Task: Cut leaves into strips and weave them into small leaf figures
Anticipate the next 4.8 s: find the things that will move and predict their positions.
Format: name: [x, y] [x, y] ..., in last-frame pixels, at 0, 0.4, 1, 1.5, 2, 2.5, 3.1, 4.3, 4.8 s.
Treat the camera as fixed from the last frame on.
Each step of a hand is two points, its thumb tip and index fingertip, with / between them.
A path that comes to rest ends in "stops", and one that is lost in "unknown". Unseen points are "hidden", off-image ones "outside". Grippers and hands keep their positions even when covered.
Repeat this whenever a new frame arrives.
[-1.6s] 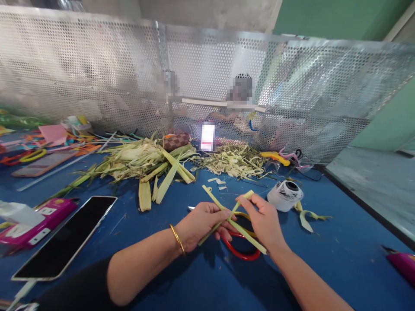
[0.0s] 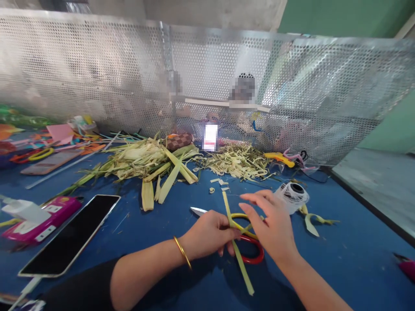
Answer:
pale green leaf strips for weaving: [232, 225] [233, 227] [227, 207] [225, 208] [231, 213] [224, 206] [229, 211] [233, 214] [232, 216]
left hand: [242, 233]/[238, 245] [238, 230]/[228, 245] [232, 212]/[237, 211] [236, 209]/[233, 215] [239, 221]/[237, 217] [230, 204]/[222, 206] [233, 216]/[234, 214] [233, 216]/[234, 217] [232, 219]/[233, 220]
right hand: [240, 204]/[240, 199] [239, 210]/[239, 219] [237, 214]/[234, 216] [225, 228]/[216, 227] [234, 207]/[240, 221] [234, 208]/[232, 213] [240, 213]/[230, 214] [241, 205]/[238, 210] [236, 213]/[238, 223]

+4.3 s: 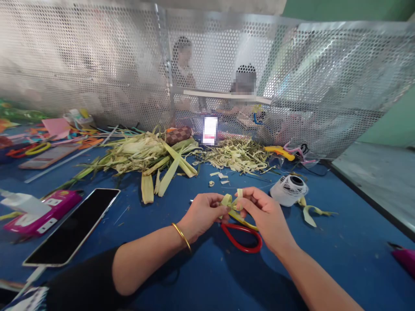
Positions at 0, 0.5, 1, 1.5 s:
pale green leaf strips for weaving: [232, 206] [231, 208] [231, 208] [234, 221]
left hand: [231, 209]/[233, 209] [231, 211]/[232, 212] [228, 214]/[233, 213] [232, 222]/[236, 224]
right hand: [240, 198]/[237, 202] [235, 205]/[237, 215] [234, 207]/[235, 207] [231, 207]/[231, 214]

